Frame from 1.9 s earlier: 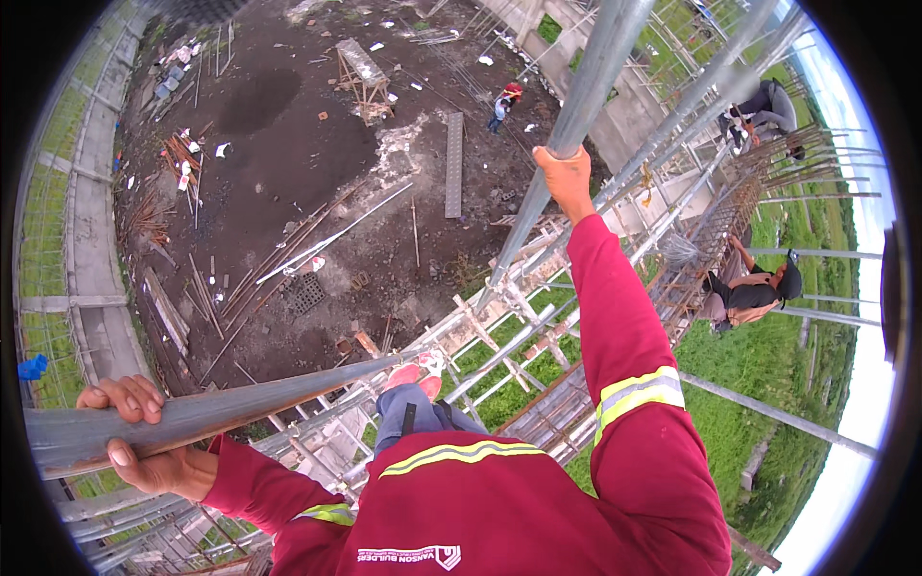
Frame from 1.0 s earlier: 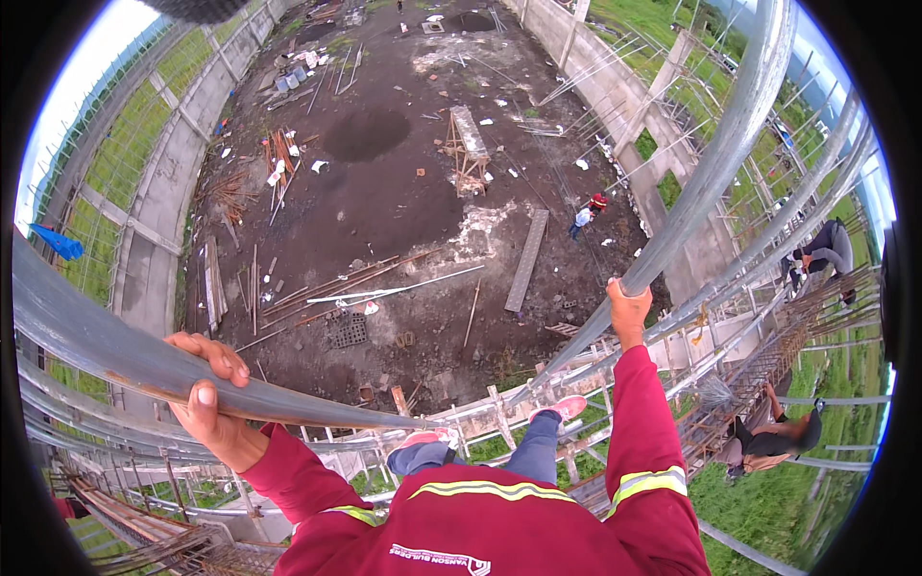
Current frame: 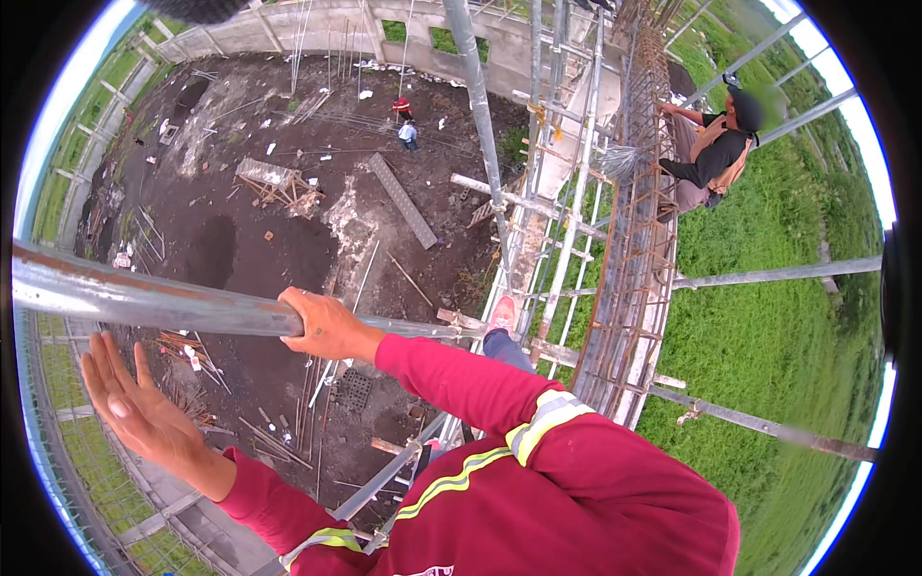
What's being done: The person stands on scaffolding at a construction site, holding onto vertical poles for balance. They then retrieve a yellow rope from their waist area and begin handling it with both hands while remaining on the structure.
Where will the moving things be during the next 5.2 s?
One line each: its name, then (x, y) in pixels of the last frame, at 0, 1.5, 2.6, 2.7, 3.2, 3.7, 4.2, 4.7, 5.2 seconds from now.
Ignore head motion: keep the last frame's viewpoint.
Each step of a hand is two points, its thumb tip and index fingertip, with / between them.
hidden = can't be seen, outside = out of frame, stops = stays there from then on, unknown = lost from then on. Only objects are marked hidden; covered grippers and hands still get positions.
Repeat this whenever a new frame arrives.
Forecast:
left hand: (113, 393)/(91, 357) (145, 425)/(161, 460) outside outside outside/(326, 7) (341, 98)/(325, 152) (338, 136)/(339, 198) (359, 99)/(357, 141) (365, 80)/(358, 107)
right hand: (289, 342)/(288, 309) (410, 31)/(418, 19) outside outside outside outside outside outside outside

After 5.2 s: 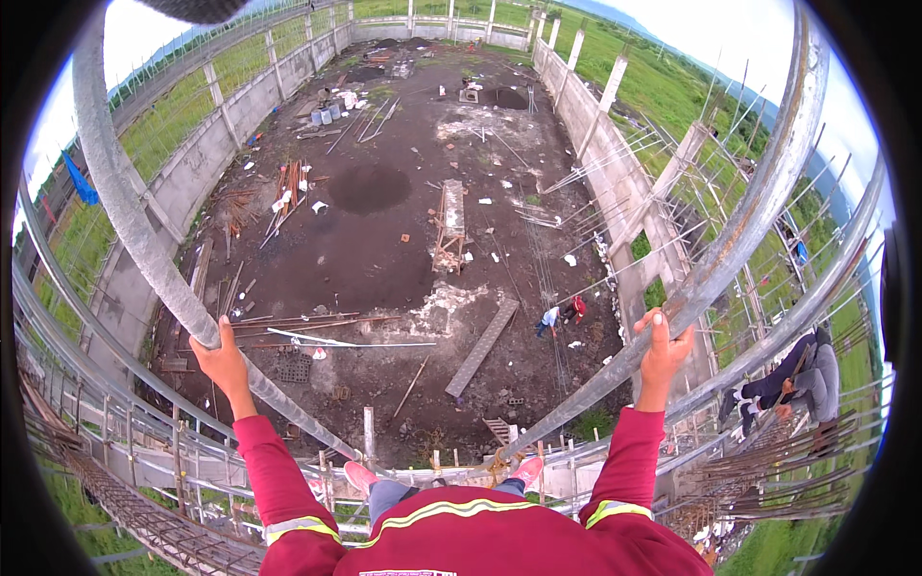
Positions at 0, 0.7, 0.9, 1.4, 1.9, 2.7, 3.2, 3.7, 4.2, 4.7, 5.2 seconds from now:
right hand: (659, 313)/(662, 306) (649, 302)/(655, 296) (653, 301)/(657, 296) (648, 325)/(664, 306) (612, 354)/(621, 343) (652, 312)/(666, 307) (650, 315)/(666, 305) (654, 314)/(664, 307) (654, 313)/(663, 307) (682, 340)/(676, 306) (588, 415)/(606, 400)

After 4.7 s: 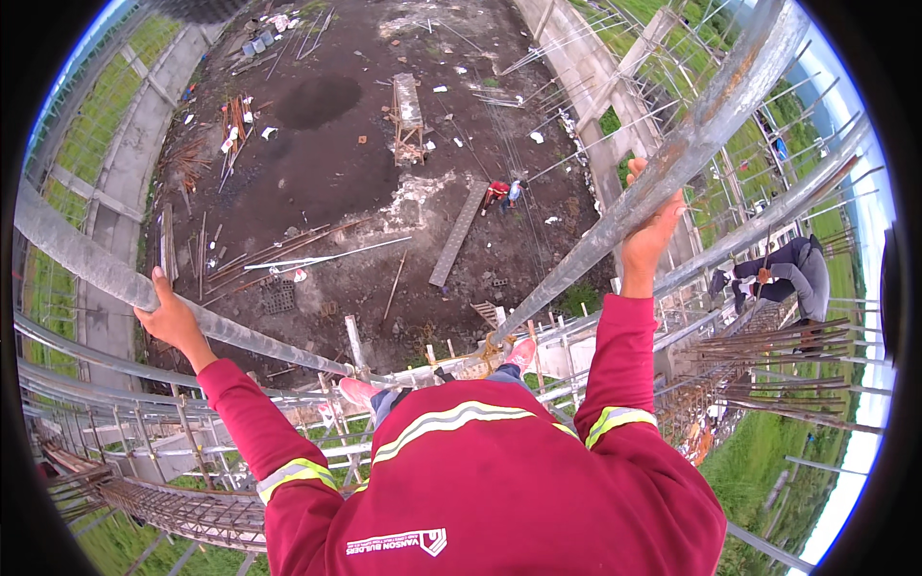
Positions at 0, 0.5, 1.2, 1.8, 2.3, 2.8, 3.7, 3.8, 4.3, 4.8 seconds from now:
left hand: (156, 268)/(146, 289) (156, 269)/(148, 286) (159, 275)/(149, 292) (159, 271)/(148, 285) (154, 279)/(145, 296) (153, 297)/(151, 310) (155, 288)/(146, 304) (155, 289)/(147, 304) (155, 292)/(148, 305) (155, 297)/(150, 309)
right hand: (674, 203)/(662, 167) (574, 290)/(592, 273) (474, 227)/(493, 196) (441, 102)/(444, 67) (708, 198)/(749, 184) (670, 177)/(742, 180) (665, 175)/(736, 181) (664, 175)/(735, 182) (666, 180)/(732, 186) (657, 190)/(719, 190)

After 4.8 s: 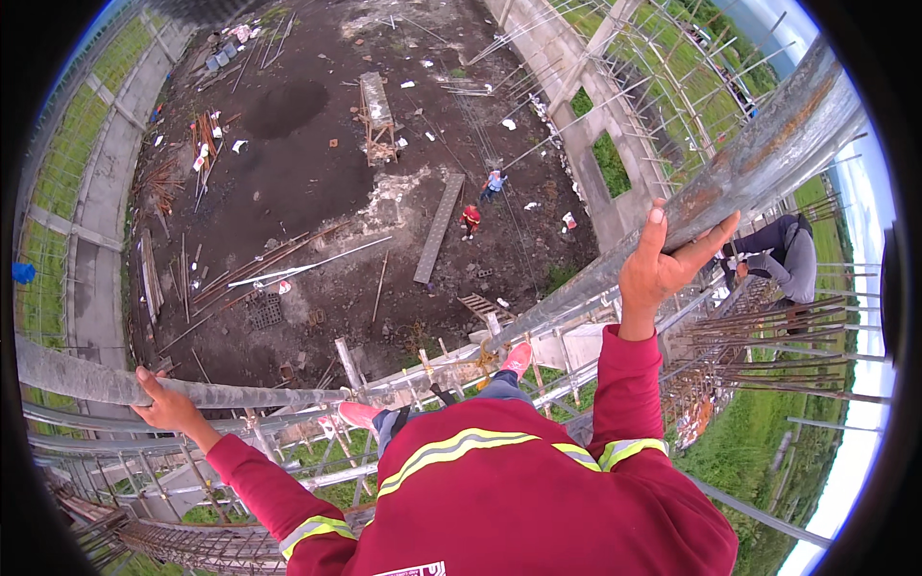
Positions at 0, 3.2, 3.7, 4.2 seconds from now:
yellow rope: (487, 360) (494, 366) (465, 378) (459, 370)
right hand: (662, 215)/(728, 211) (482, 384)/(487, 382) (463, 407)/(466, 408) (465, 382)/(469, 385)

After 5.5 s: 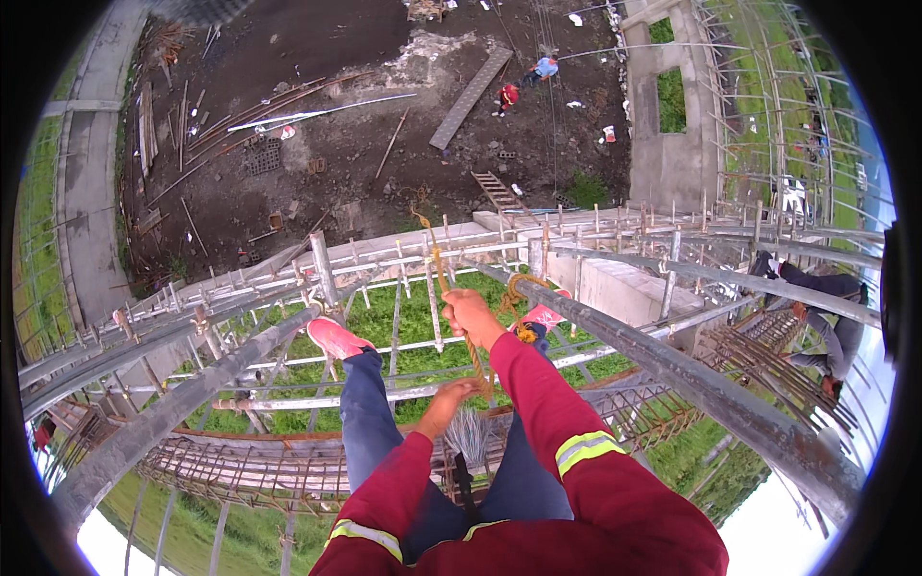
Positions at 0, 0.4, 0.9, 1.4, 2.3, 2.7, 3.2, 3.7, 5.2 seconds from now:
yellow rope: (464, 331) (417, 410) (398, 403) (465, 350) (433, 347) (415, 443) (473, 340) (486, 345) (480, 327)
left hand: (470, 377)/(481, 373) (403, 334)/(415, 334) (384, 317)/(408, 323) (471, 413)/(490, 399) (492, 450)/(499, 424) (355, 277)/(374, 275) (464, 366)/(512, 367) (473, 378)/(494, 373) (537, 415)/(551, 395)
right hand: (446, 294)/(444, 303) (450, 352)/(443, 349) (442, 465)/(411, 439) (427, 267)/(429, 283) (387, 302)/(380, 306) (490, 519)/(482, 504) (495, 359)/(476, 359) (525, 321)/(503, 323) (480, 276)/(467, 294)

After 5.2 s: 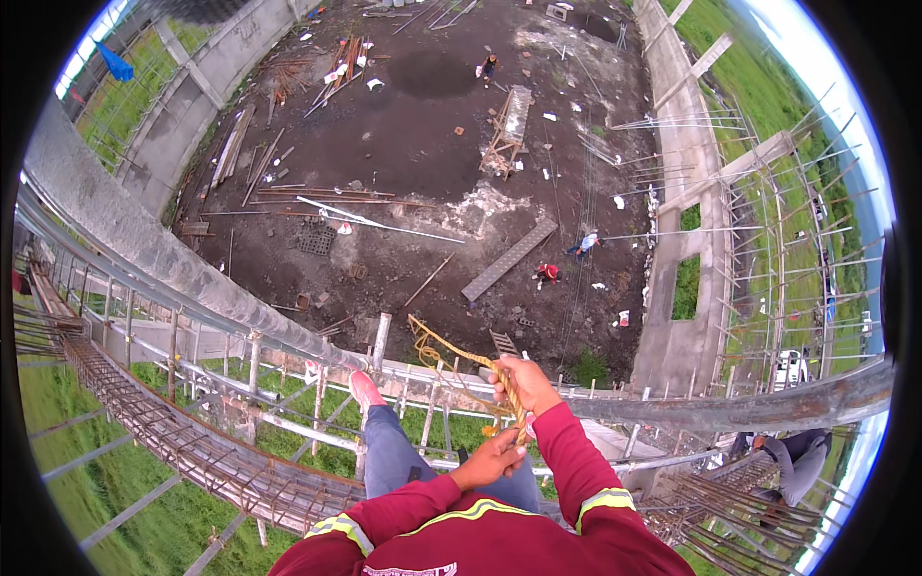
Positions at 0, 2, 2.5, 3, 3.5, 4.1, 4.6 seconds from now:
yellow rope: (497, 382) (448, 390) (476, 371) (478, 382) (463, 394) (451, 387) (475, 372)
left hand: (519, 439)/(528, 437) (455, 375)/(457, 385) (479, 392)/(487, 402) (470, 402)/(493, 423) (457, 389)/(473, 402) (429, 345)/(442, 350) (474, 394)/(482, 397)
right hand: (505, 354)/(492, 366) (454, 417)/(447, 419) (490, 356)/(471, 362) (495, 355)/(478, 365) (469, 393)/(458, 397) (459, 386)/(449, 404) (483, 360)/(471, 369)

